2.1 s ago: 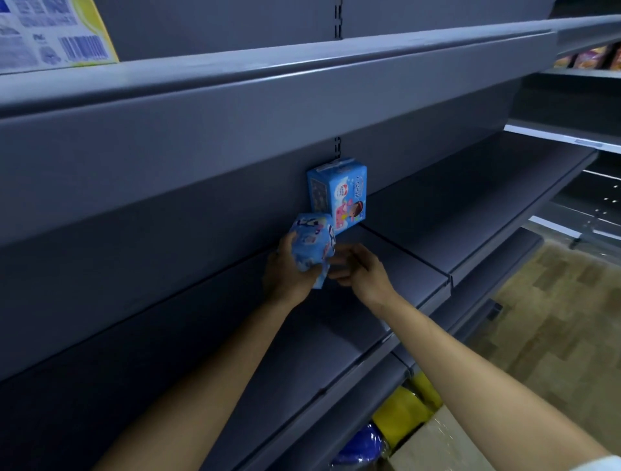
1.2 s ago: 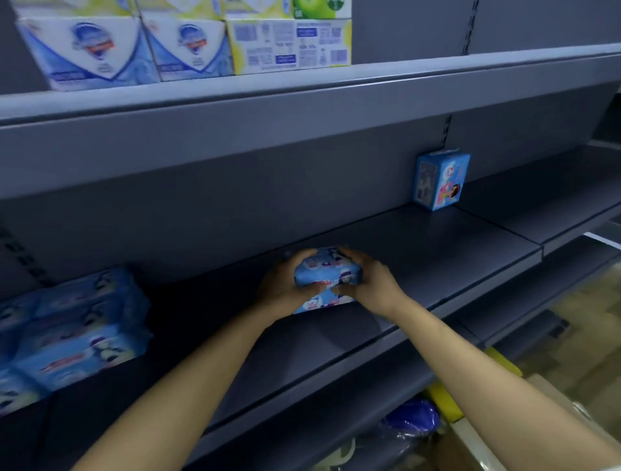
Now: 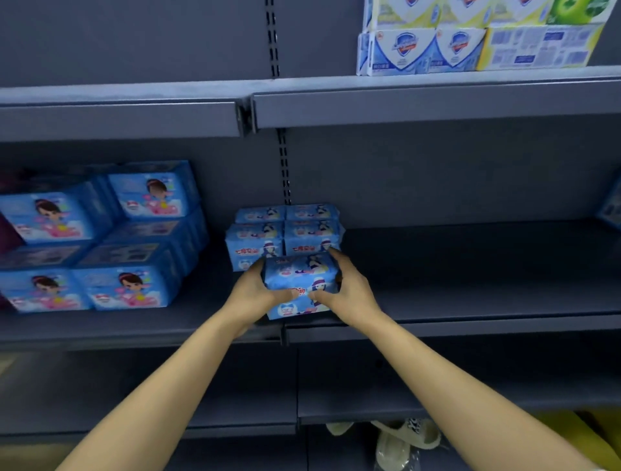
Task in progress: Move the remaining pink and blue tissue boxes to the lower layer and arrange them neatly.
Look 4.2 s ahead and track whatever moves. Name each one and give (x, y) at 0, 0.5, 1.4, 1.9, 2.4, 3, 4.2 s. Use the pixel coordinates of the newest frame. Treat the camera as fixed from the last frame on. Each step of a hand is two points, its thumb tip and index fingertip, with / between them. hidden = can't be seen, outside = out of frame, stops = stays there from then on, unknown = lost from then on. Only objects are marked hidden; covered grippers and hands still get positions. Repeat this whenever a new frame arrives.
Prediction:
small light-blue soft tissue pack: (300, 285) (252, 276) (259, 268) (255, 271) stops
left hand: (299, 293)/(283, 261) (244, 286)/(237, 256) (247, 274)/(242, 244) (252, 254)/(233, 216) (374, 259)/(366, 224) (535, 280)/(520, 241) outside
right hand: (308, 294)/(327, 247) (253, 285)/(275, 245) (257, 275)/(280, 239) (279, 267)/(295, 254) (390, 279)/(390, 270) (567, 285)/(562, 276) outside

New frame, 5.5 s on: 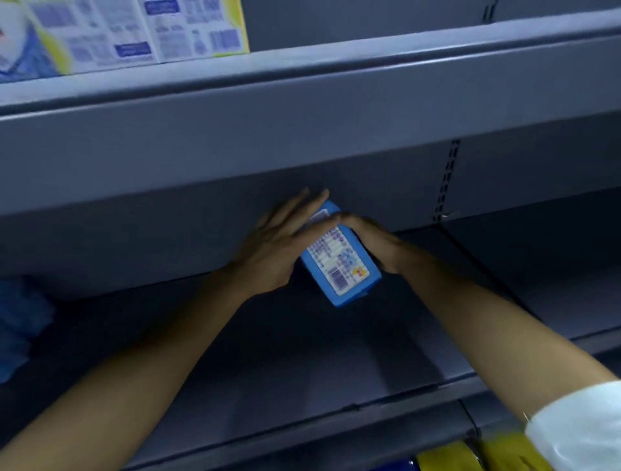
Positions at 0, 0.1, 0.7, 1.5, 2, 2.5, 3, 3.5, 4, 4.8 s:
blue tissue box with cartoon girl: (337, 255) (318, 261) (222, 312) outside outside outside outside outside outside outside
left hand: (287, 255)/(336, 208) (276, 270)/(317, 215) (185, 325)/(192, 261) outside outside outside outside outside outside outside
right hand: (330, 216)/(325, 239) (309, 222)/(306, 247) (193, 258)/(199, 269) outside outside outside outside outside outside outside

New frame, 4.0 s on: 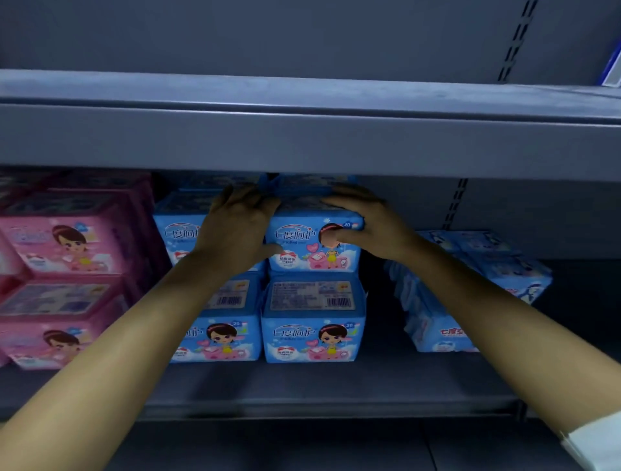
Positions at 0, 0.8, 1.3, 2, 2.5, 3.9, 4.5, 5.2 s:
small light-blue soft tissue pack: (441, 325) (441, 325) (441, 325) (450, 319) (458, 318) (467, 321) (460, 318) (460, 318)
left hand: (275, 252)/(270, 201) (261, 252)/(244, 186) (267, 251)/(252, 175) (453, 346)/(449, 265) (468, 348)/(452, 261) (474, 312)/(449, 254) (229, 348)/(230, 267) (206, 279)/(186, 237)
right hand: (327, 236)/(325, 200) (326, 240)/(339, 187) (329, 240)/(360, 175) (469, 337)/(463, 267) (503, 326)/(491, 256) (460, 279)/(446, 241) (300, 339)/(289, 273) (295, 278)/(304, 246)

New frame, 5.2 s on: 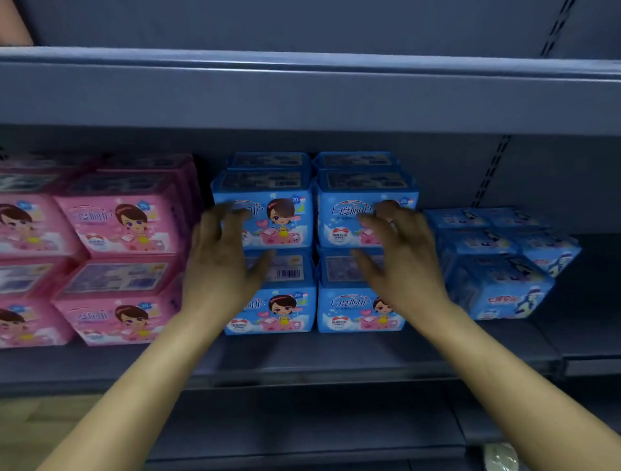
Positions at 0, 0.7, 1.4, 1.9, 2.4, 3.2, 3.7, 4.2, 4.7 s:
left hand: (269, 253)/(247, 213) (259, 232)/(246, 177) (71, 246)/(49, 172) (54, 245)/(45, 186) (6, 277)/outside outside/(1, 263) outside/(9, 256) outside/(8, 252) outside
right hand: (357, 250)/(361, 220) (357, 226)/(363, 179) (152, 259)/(125, 198) (147, 239)/(119, 184) (87, 303)/(111, 254) (108, 321)/(117, 258) (105, 316)/(115, 256) (99, 322)/(118, 255) outside/(14, 259)

